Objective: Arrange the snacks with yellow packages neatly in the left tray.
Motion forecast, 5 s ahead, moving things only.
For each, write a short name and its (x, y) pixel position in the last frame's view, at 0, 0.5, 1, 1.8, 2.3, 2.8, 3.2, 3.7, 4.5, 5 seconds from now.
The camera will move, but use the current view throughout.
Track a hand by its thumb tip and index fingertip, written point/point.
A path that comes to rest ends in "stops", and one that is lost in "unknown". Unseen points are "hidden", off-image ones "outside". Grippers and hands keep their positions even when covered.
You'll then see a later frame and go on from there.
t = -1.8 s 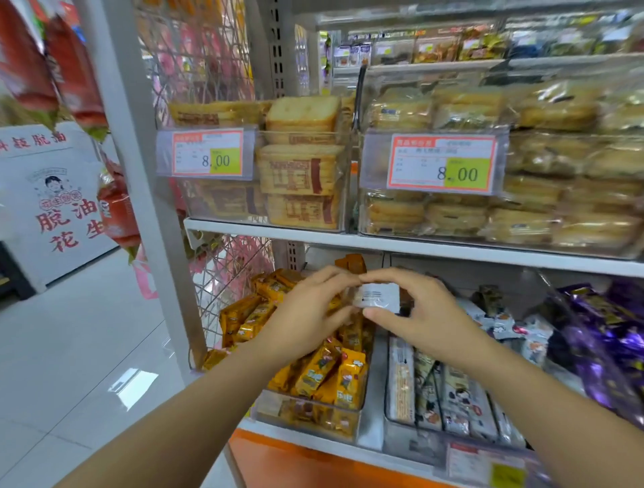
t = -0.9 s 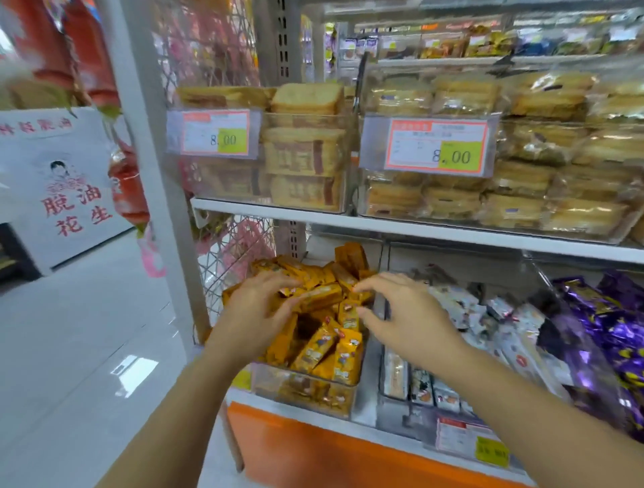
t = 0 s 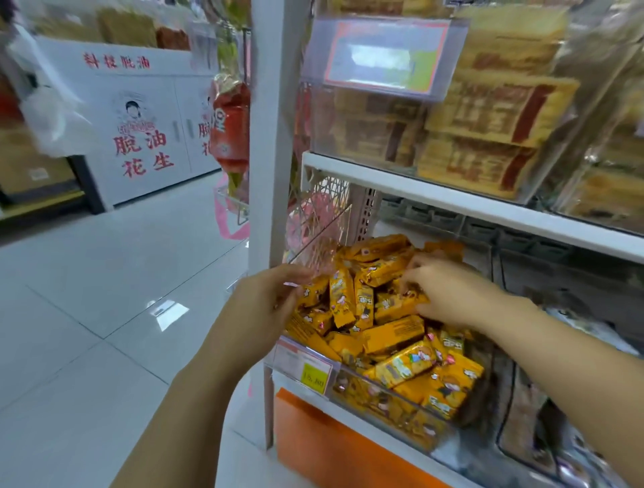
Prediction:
left hand: (298, 287)/(321, 275) (288, 295)/(311, 288) (295, 297)/(312, 291) (349, 303)/(369, 293) (385, 351)/(389, 351) (384, 327)/(358, 318) (396, 241)/(385, 241) (357, 272)/(372, 257) (355, 284)/(372, 272) (383, 291)/(383, 265)
right hand: (408, 303)/(395, 291) (358, 307)/(340, 281) (363, 287)/(350, 272) (369, 289)/(364, 260) (449, 392)/(431, 346) (455, 293)/(456, 270) (447, 282)/(473, 276) (360, 307)/(348, 292) (402, 285)/(403, 250) (395, 287)/(391, 249)

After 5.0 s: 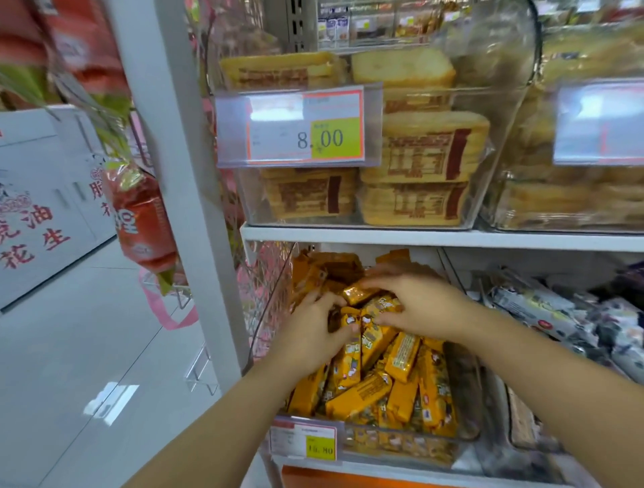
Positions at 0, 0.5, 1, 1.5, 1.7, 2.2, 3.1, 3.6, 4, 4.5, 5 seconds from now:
yellow snack packet: (358, 396) (358, 396) (358, 396) (358, 396) (358, 396) (358, 396) (358, 396) (359, 397) (346, 387) (337, 388) (331, 390)
yellow snack packet: (402, 355) (402, 355) (402, 355) (385, 329) (397, 273) hidden hidden hidden hidden hidden hidden
left hand: (357, 322)/(347, 295) (341, 263)/(313, 253) (334, 271)/(337, 269) (333, 366)/(341, 337) (329, 380)/(339, 345) (325, 367)/(335, 338) (245, 424)/(291, 389) (261, 426)/(304, 399) (295, 383)/(337, 361) (314, 392)/(322, 403) (334, 385)/(345, 352)
right hand: (367, 317)/(351, 279) (397, 283)/(398, 273) (398, 282)/(381, 259) (371, 343)/(355, 311) (390, 278)/(393, 259) (357, 369)/(338, 351) (323, 389)/(309, 359) (367, 391)/(333, 375) (352, 399)/(331, 371) (342, 364)/(337, 330) (345, 365)/(325, 349)

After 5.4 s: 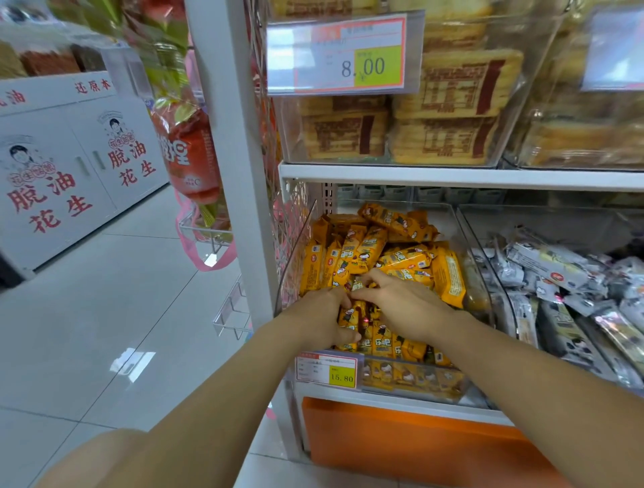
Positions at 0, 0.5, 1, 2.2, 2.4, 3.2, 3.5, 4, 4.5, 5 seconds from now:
yellow snack packet: hidden hidden (376, 323) (374, 312) (380, 324) (394, 334) (391, 339) hidden hidden hidden
left hand: (361, 334)/(352, 301) (360, 334)/(352, 274) (349, 314)/(346, 267) (383, 317)/(378, 278) (389, 335)/(389, 290) (398, 342)/(402, 309) (388, 322)/(396, 305) (422, 325)/(434, 322) (450, 344)/(451, 335) (465, 344)/(444, 302)
right hand: (388, 309)/(346, 286) (381, 295)/(353, 281) (357, 305)/(374, 289) (428, 338)/(395, 323) (417, 345)/(393, 330) (418, 308)/(422, 273) (411, 315)/(436, 303) (454, 288)/(438, 287) (483, 306)/(466, 304) (478, 304)/(464, 297)

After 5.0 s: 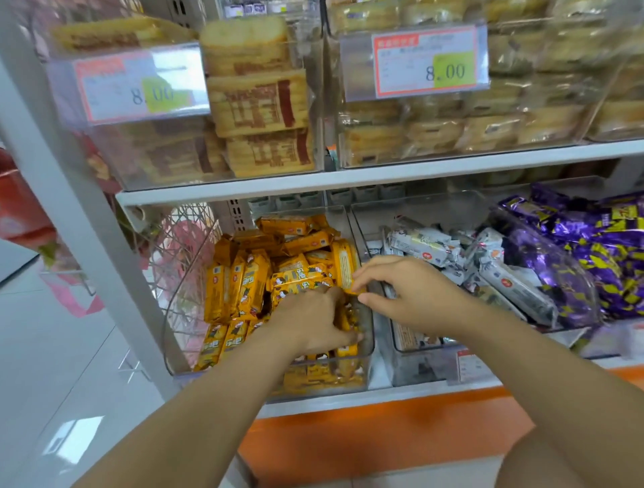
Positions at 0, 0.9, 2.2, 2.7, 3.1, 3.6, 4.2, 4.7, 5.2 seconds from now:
yellow snack packet: (345, 266) (346, 262) (344, 284) (345, 287) hidden hidden hidden hidden hidden
yellow snack packet: hidden hidden hidden hidden (327, 261) (349, 283) (350, 324) (352, 334) (351, 335)
left hand: (362, 333)/(345, 297) (350, 335)/(343, 301) (338, 332)/(323, 305) (354, 273)/(343, 242) (316, 271)/(313, 254) (346, 278)/(336, 248) (356, 307)/(350, 283) (361, 317)/(357, 287) (340, 344)/(349, 297)
right hand: (356, 294)/(345, 290) (347, 280)/(336, 275) (349, 280)/(336, 274) (364, 257)/(351, 254) (355, 257)/(345, 225) (341, 261)/(336, 230) (342, 275)/(332, 258) (343, 277)/(332, 265) (341, 280)/(329, 273)

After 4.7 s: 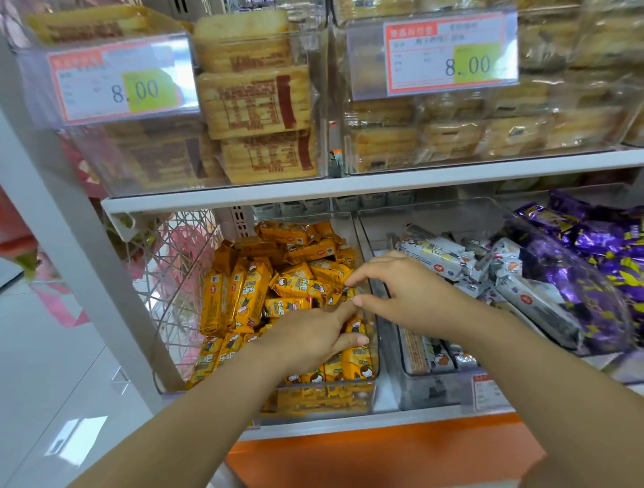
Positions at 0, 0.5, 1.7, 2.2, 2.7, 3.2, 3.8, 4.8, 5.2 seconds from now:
yellow snack packet: (252, 294) (252, 294) (252, 294) (252, 294) (252, 294) (252, 294) (253, 300) (231, 343) (221, 338)
yellow snack packet: hidden hidden hidden (295, 292) (281, 293) (298, 295) (309, 264) (241, 338) (237, 363)
left hand: (367, 333)/(363, 299) (344, 363)/(354, 311) (344, 364)/(350, 316) (299, 336)/(312, 317) (227, 340)/(247, 321) (271, 325)/(291, 300) (265, 289)/(262, 243) (194, 357)/(251, 330) (195, 351)/(236, 327)
right hand: (348, 290)/(337, 276) (346, 294)/(333, 285) (359, 297)/(350, 282) (317, 285)/(308, 264) (290, 318)/(292, 289) (306, 304)/(302, 282) (310, 265)/(312, 241) (249, 348)/(228, 323) (221, 335)/(238, 323)

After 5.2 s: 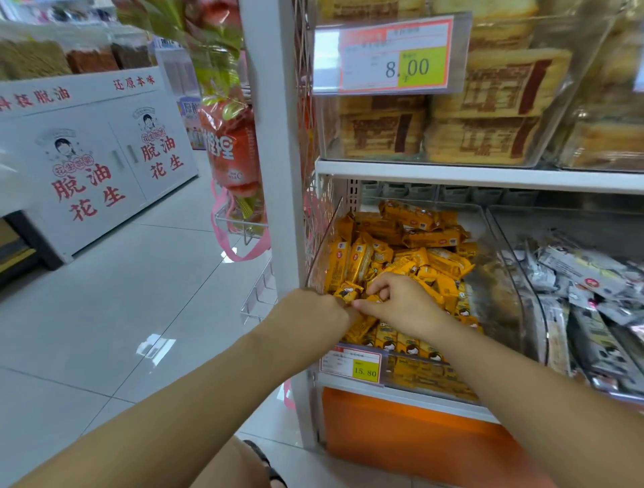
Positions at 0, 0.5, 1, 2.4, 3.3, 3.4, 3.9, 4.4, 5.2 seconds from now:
yellow snack packet: hidden hidden (386, 279) (385, 323) (378, 327) (378, 327) (378, 327) hidden hidden
yellow snack packet: hidden hidden hidden hidden (405, 284) (413, 286) (425, 329) (396, 326) (397, 332)
left hand: (335, 304)/(367, 293) (332, 314)/(370, 302) (349, 320)/(367, 318) (369, 306)/(373, 288) (386, 315)/(391, 291) (387, 315)/(391, 290) (387, 314)/(390, 288) (390, 312)/(391, 283) (390, 329)/(397, 298)
right hand: (350, 296)/(363, 289) (361, 305)/(357, 282) (399, 283)/(378, 262) (405, 319)/(371, 286) (413, 297)/(402, 287) (418, 297)/(421, 279) (404, 348)/(396, 317) (400, 327)/(392, 280) (327, 256)/(358, 232)

